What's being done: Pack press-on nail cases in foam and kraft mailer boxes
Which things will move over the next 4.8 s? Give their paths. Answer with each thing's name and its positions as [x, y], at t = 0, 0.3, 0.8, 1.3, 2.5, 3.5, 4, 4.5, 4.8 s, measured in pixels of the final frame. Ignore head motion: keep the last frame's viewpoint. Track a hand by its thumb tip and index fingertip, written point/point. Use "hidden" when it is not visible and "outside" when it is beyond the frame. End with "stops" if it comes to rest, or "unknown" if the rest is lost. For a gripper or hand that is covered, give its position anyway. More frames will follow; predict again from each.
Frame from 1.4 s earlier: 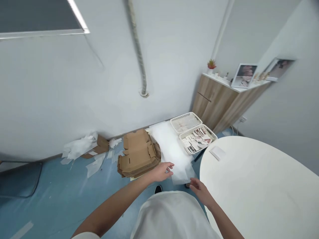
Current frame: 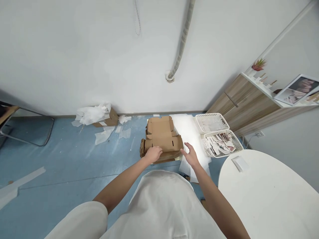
kraft cardboard mailer box: [162, 136] [161, 135] [167, 138] [174, 142] outside [274, 232] [267, 225] [265, 223] [260, 218]
left hand: [162, 153]/[162, 155] [162, 150]/[161, 153] [166, 156]/[169, 157] [173, 162]/[172, 152] [239, 206]/[239, 204] [243, 228]/[251, 224] [237, 218]/[260, 215] [236, 218]/[256, 213] [227, 196]/[232, 182]
right hand: [182, 149]/[182, 143] [170, 164]/[168, 157] [180, 147]/[184, 141] [193, 153]/[191, 147] outside outside outside/[273, 238] [242, 235]/[262, 230] [241, 234]/[262, 230]

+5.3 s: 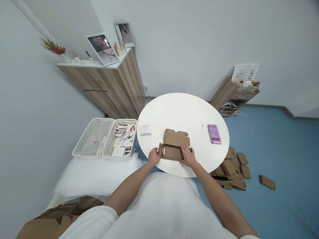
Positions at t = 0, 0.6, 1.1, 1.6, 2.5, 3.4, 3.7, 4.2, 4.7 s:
kraft cardboard mailer box: [174, 146] [172, 146] [172, 149] [172, 149] [178, 149] [184, 143] [188, 138] stops
left hand: [160, 153]/[158, 149] [162, 153]/[161, 151] [160, 158]/[160, 154] [166, 166]/[164, 145] [175, 168]/[170, 146] [180, 157]/[174, 147] [183, 153]/[180, 145] [180, 155]/[174, 147] [147, 139]/[143, 134]
right hand: [181, 161]/[180, 146] [176, 164]/[175, 146] [176, 170]/[176, 148] [177, 169]/[177, 148] [190, 160]/[190, 161] unknown

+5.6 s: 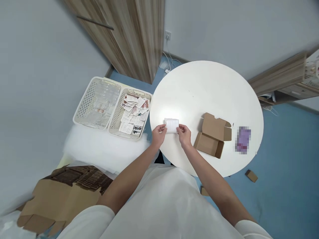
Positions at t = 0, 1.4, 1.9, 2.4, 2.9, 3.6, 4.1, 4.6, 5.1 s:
kraft cardboard mailer box: [212, 137] [212, 137] [208, 138] [207, 136] [212, 143] [207, 153] [205, 152] [206, 153] [208, 156]
white foam-wrapped nail case: [171, 125] [212, 146] [207, 146] [207, 146] [207, 146] hidden hidden hidden hidden
left hand: [166, 129]/[166, 125] [204, 148]/[204, 141] [196, 149]/[195, 143] [195, 125]/[192, 125] [198, 134]/[201, 135] [201, 160]/[199, 148] [198, 160]/[193, 144] [197, 166]/[195, 151] [197, 159]/[197, 150]
right hand: [178, 128]/[178, 126] [216, 154]/[217, 146] [215, 156]/[215, 147] [232, 135]/[222, 131] [236, 146]/[224, 140] [216, 173]/[216, 157] [215, 175]/[217, 160] [212, 175]/[213, 160] [226, 173]/[226, 159]

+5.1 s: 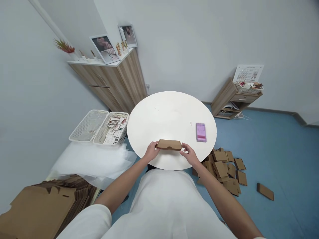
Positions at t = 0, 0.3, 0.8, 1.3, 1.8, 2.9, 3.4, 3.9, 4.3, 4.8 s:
kraft cardboard mailer box: [169, 145] [171, 143] [172, 143] [171, 143] [169, 144] [173, 152] [196, 153] [252, 172] [245, 165] hidden
left hand: [160, 148]/[161, 142] [160, 143]/[162, 142] [162, 142]/[162, 139] [160, 138]/[163, 140] [160, 144]/[159, 140] [168, 154]/[162, 146] [192, 157]/[186, 145] [240, 175]/[237, 158] [217, 170]/[218, 164] [166, 156]/[167, 150]
right hand: [181, 151]/[182, 143] [184, 143]/[182, 140] [184, 141]/[183, 144] [183, 141]/[182, 141] [180, 144]/[181, 142] [179, 160]/[186, 152] [203, 162]/[207, 155] [252, 186]/[262, 187] [241, 180]/[238, 177] [185, 153]/[185, 151]

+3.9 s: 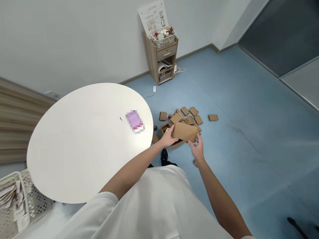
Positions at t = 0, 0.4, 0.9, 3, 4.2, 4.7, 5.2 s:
kraft cardboard mailer box: [185, 131] [179, 129] hidden hidden hidden hidden hidden
card of pink press-on nails: hidden hidden hidden outside [21, 237] [71, 189] [84, 174]
left hand: [178, 140]/[173, 126] [161, 152]/[161, 144] [98, 188]/[99, 178] [2, 209]/[2, 203] outside/[17, 229] [58, 199]/[66, 189] [76, 186]/[75, 175]
right hand: [189, 142]/[197, 135] [180, 145]/[179, 142] [118, 168]/[121, 162] unknown

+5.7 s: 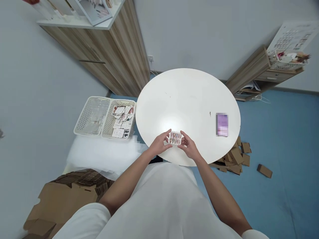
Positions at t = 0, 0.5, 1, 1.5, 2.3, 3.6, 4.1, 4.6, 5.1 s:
card of pink press-on nails: [175, 138] [154, 135] [150, 134] [148, 132] [147, 127] stops
left hand: [172, 146]/[171, 130] [150, 141]/[150, 130] [147, 140]/[146, 131] [145, 139]/[144, 130] [145, 135]/[145, 125] [103, 174]/[102, 167] [87, 165]/[88, 158] [85, 135]/[85, 131] [89, 130]/[88, 125]
right hand: [179, 146]/[181, 131] [157, 141]/[158, 130] [152, 139]/[153, 130] [149, 140]/[153, 130] [147, 136]/[152, 126] [113, 158]/[115, 152] [102, 149]/[104, 144] [90, 131]/[93, 127] [88, 129]/[94, 123]

